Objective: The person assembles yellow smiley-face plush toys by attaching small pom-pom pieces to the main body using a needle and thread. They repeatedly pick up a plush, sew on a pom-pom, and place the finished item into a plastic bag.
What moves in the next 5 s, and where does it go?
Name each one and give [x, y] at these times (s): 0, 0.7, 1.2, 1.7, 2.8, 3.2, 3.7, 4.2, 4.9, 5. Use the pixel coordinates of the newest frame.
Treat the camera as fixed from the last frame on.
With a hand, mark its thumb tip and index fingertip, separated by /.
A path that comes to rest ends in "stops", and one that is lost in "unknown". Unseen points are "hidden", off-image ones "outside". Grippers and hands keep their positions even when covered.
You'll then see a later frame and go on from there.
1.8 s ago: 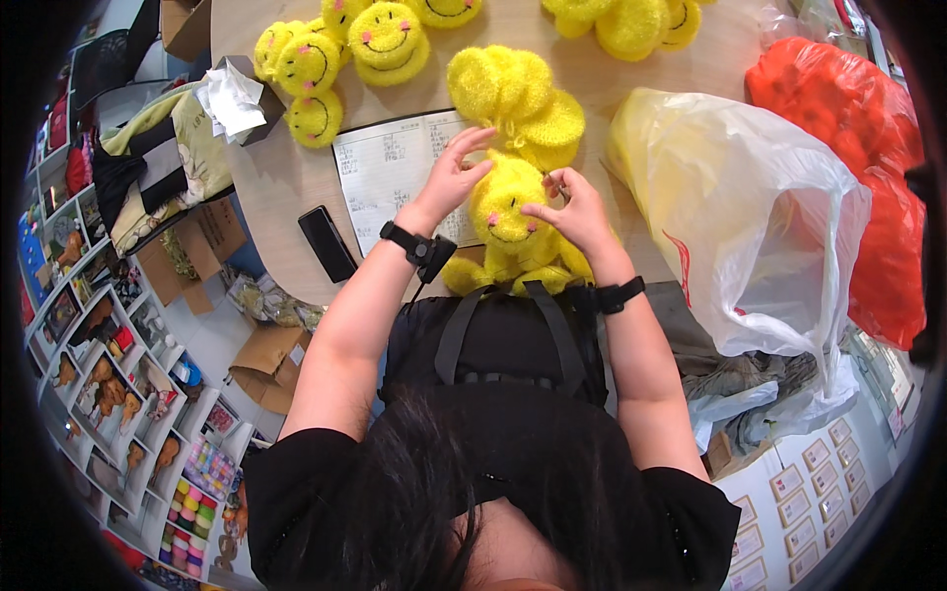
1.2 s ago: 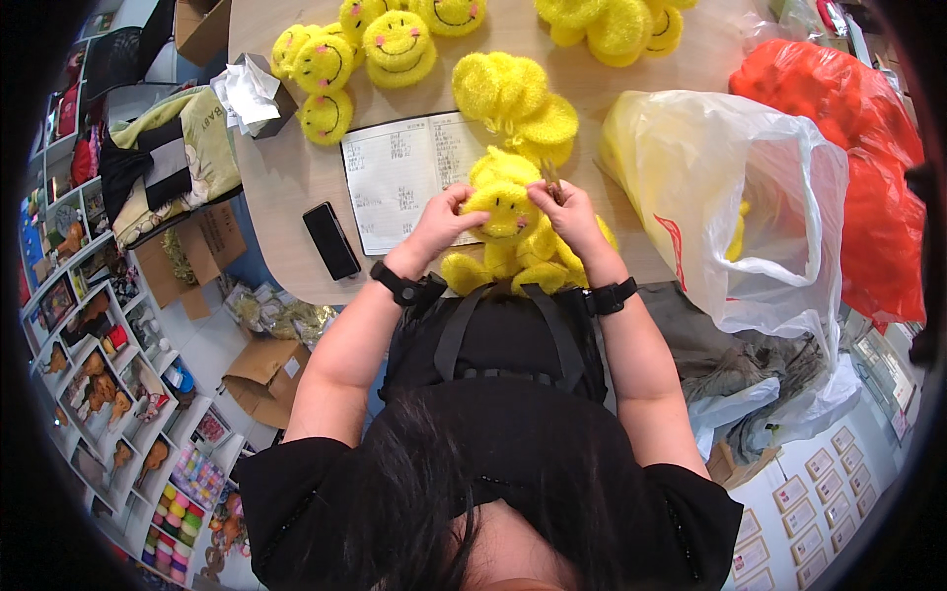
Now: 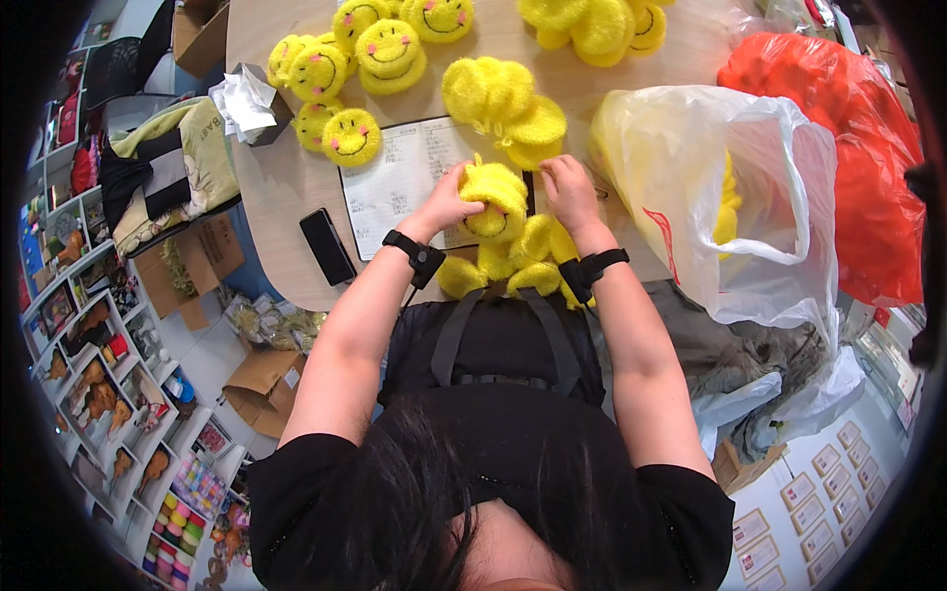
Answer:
yellow smiley plush: [493, 192] [459, 229] [451, 236] stops
yellow winking smiley plush: [534, 149] [534, 146] [512, 174] [499, 201] [516, 200] stops
yellow smiley plush: [540, 120] [540, 120] [540, 120] [540, 120] [542, 125] [523, 179] [525, 214] [506, 195] [354, 115] [354, 115]
left hand: [483, 205]/[473, 163] [460, 230]/[456, 190] [511, 184]/[508, 165] [495, 205]/[500, 192] [506, 178]/[501, 155] [523, 185]/[520, 161] [524, 223]/[527, 203] [496, 198]/[498, 175] [402, 152]/[385, 134] [429, 154]/[424, 131]
right hand: [545, 174]/[544, 167] [541, 165]/[544, 159] [546, 166]/[535, 160] [505, 184]/[505, 180] [554, 157]/[553, 142] [547, 169]/[555, 151] [545, 149]/[539, 158] [548, 148]/[534, 154] [487, 132]/[482, 145] [488, 133]/[483, 144]

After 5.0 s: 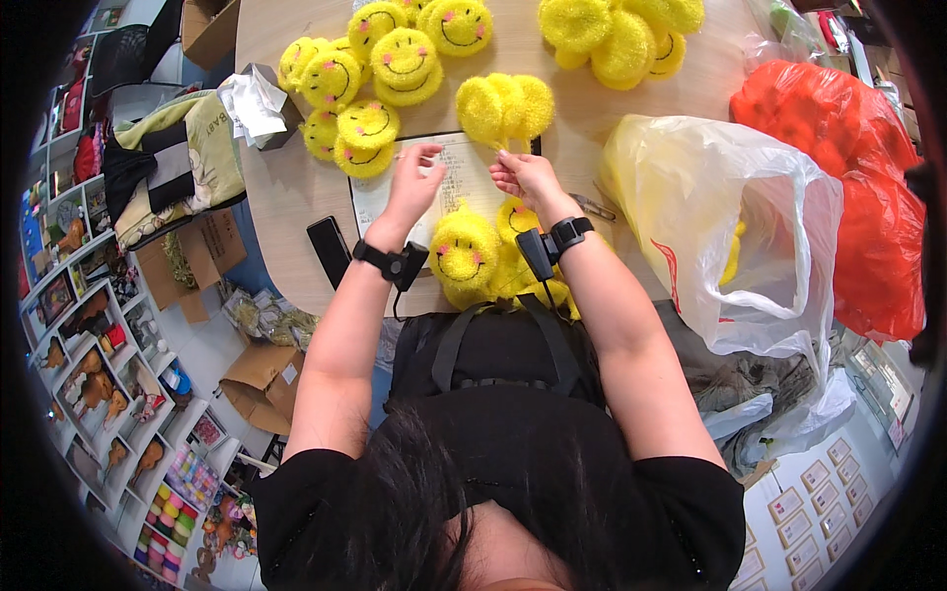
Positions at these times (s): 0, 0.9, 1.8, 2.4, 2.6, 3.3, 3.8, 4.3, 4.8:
yellow smiley plush: [533, 106] [504, 166] [505, 314] [526, 368] [529, 370] [506, 384] [548, 332] [536, 353] [526, 299]
left hand: [442, 169]/[437, 145] [498, 173]/[505, 157] [530, 281]/[525, 264] [548, 320]/[552, 310] [552, 324]/[554, 312] [492, 250]/[505, 317] [533, 302]/[547, 260] [525, 305]/[537, 278] [518, 269]/[524, 235]
right hand: [501, 151]/[495, 161] [523, 188]/[530, 174] [564, 283]/[560, 262] [574, 319]/[566, 315] [587, 312]/[583, 314] [586, 335]/[595, 310] [553, 297]/[559, 276] [557, 280]/[551, 271] [552, 206]/[540, 207]

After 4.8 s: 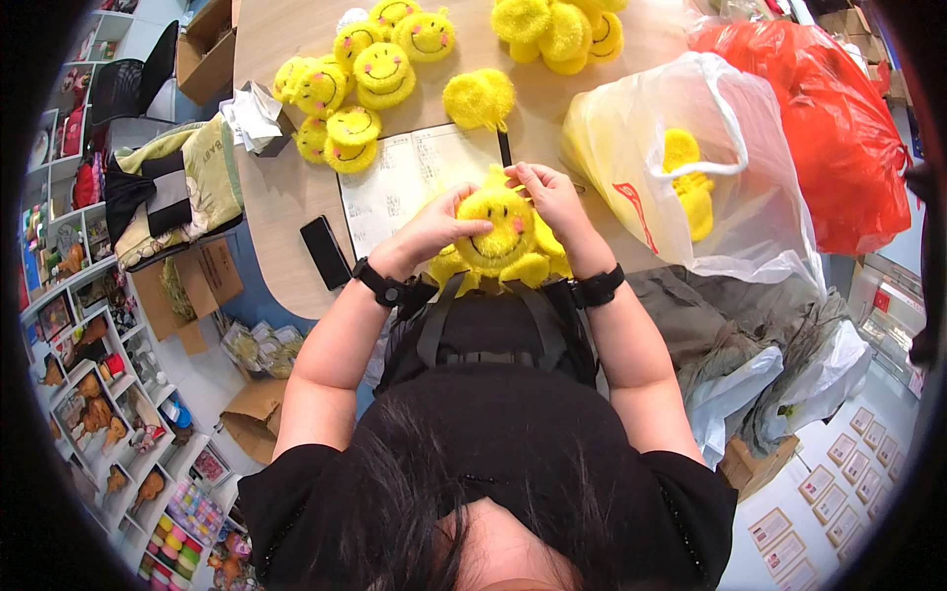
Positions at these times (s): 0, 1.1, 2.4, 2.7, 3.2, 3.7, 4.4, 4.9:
yellow smiley plush: [494, 228] [466, 165] stops
yellow smiley plush: [471, 100] [462, 121] [479, 176] [456, 163] [392, 118] stops
yellow smiley plush: hidden [491, 95] [491, 95] [491, 95] [496, 105] [462, 126] [480, 199] [492, 257]
left hand: [492, 225]/[495, 198] [453, 142]/[454, 108] [473, 172]/[480, 164] [450, 160]/[454, 151] [383, 125]/[361, 101] [465, 141]/[463, 120] [477, 196]/[481, 186] [481, 275]/[489, 254]
right hand: [517, 168]/[507, 174] [473, 141]/[458, 134] [479, 119]/[476, 127] [506, 113]/[504, 115] [505, 118]/[531, 114] [489, 118]/[479, 121] [489, 146]/[483, 157] [504, 229]/[511, 237]

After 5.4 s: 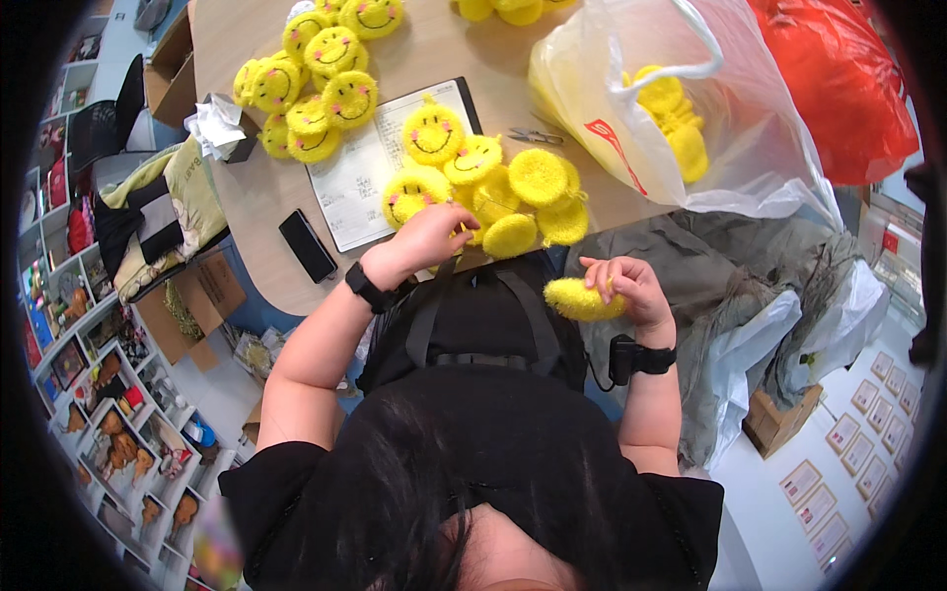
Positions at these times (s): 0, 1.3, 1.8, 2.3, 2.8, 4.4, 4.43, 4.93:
yellow smiley plush: [583, 298] [579, 237] hidden hidden hidden hidden hidden hidden
strung bunch of yellow plushes: [522, 204] [522, 204] [518, 210] [509, 201] [506, 201] [500, 216] stops
left hand: [473, 237]/[475, 230] [542, 193]/[542, 195] [509, 184]/[512, 181] [492, 145]/[489, 142] [502, 138]/[497, 144] [478, 184]/[476, 186] [473, 183]/[472, 186] [457, 168]/[459, 173]
right hand: [614, 280]/[616, 294] [572, 220]/[567, 213] [538, 199]/[541, 198] [553, 186]/[556, 187] [539, 173]/[535, 174] [453, 98]/[458, 93] [448, 98]/[454, 93] [435, 95]/[447, 97]

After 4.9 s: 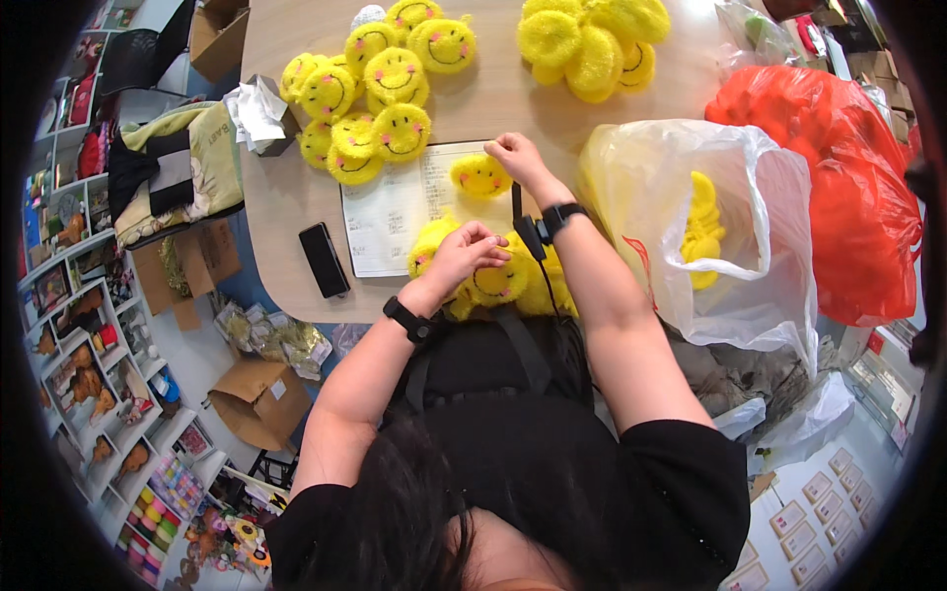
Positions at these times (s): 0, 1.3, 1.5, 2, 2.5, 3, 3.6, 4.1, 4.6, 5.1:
yellow smiley plush: [434, 248] [434, 248] [434, 248] [442, 257] [466, 217] [527, 191] stops
yellow smiley plush: [481, 174] [499, 279] [497, 276] [506, 270] [508, 270] [515, 272] hidden hidden hidden hidden
strung bunch of yellow plushes: [515, 278] [528, 297] [528, 296] [524, 294] [522, 294] [522, 297] [527, 291] [521, 296] [528, 298] [521, 308]
left hand: [493, 237]/[494, 241] [529, 238]/[531, 239] [490, 237]/[495, 231] [424, 294]/[439, 290] [430, 265]/[445, 258] [433, 291]/[430, 287] [414, 336]/[417, 333] [452, 323]/[452, 315] [521, 298]/[521, 290] [399, 336]/[399, 333]
right hand: [485, 151]/[496, 154] [524, 255]/[525, 252] [540, 250]/[543, 249] [561, 243]/[562, 245] [565, 256]/[569, 257] [584, 265]/[590, 265] [618, 284]/[611, 287] [566, 272]/[566, 269] [557, 288]/[556, 287] [649, 340]/[649, 340]

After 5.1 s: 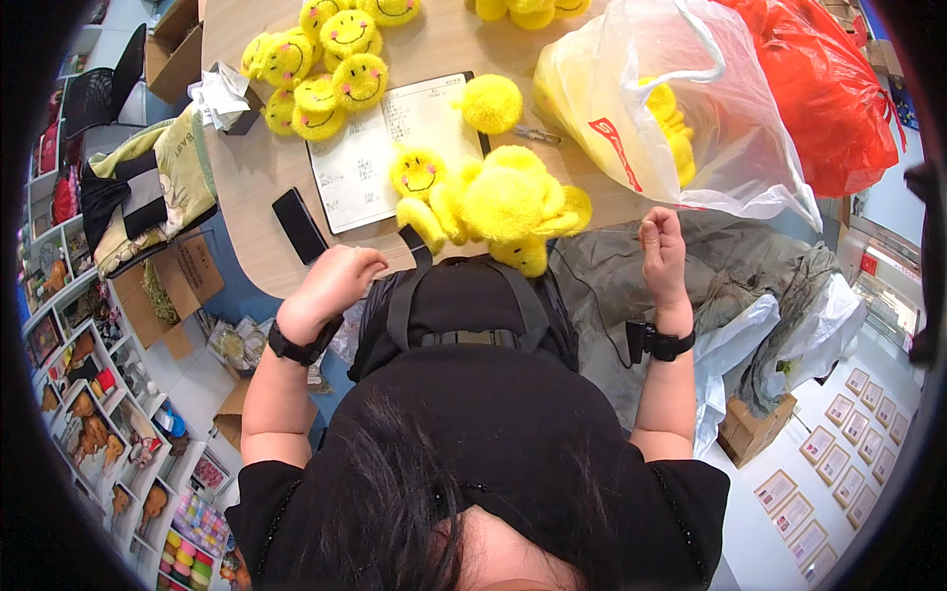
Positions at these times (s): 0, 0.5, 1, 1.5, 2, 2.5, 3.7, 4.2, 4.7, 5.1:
strung bunch of yellow plushes: [502, 205] [445, 208] [473, 207] [463, 217] [442, 217] [462, 209] stops
left hand: [381, 265]/[382, 265] [346, 277]/[350, 283] [337, 247]/[348, 257] [383, 255]/[376, 239] [381, 248]/[365, 225] [438, 248]/[425, 242] [443, 247]/[439, 227] [454, 247]/[460, 217] [467, 219]/[466, 199] [489, 217]/[494, 225]
right hand: [641, 220]/[642, 221] [566, 222]/[579, 223] [559, 201]/[571, 209] [543, 218]/[558, 222] [509, 219]/[523, 220] [521, 201]/[533, 202] [525, 190]/[531, 197] [530, 187]/[534, 195] [525, 200]/[529, 201] [528, 208]/[524, 215]

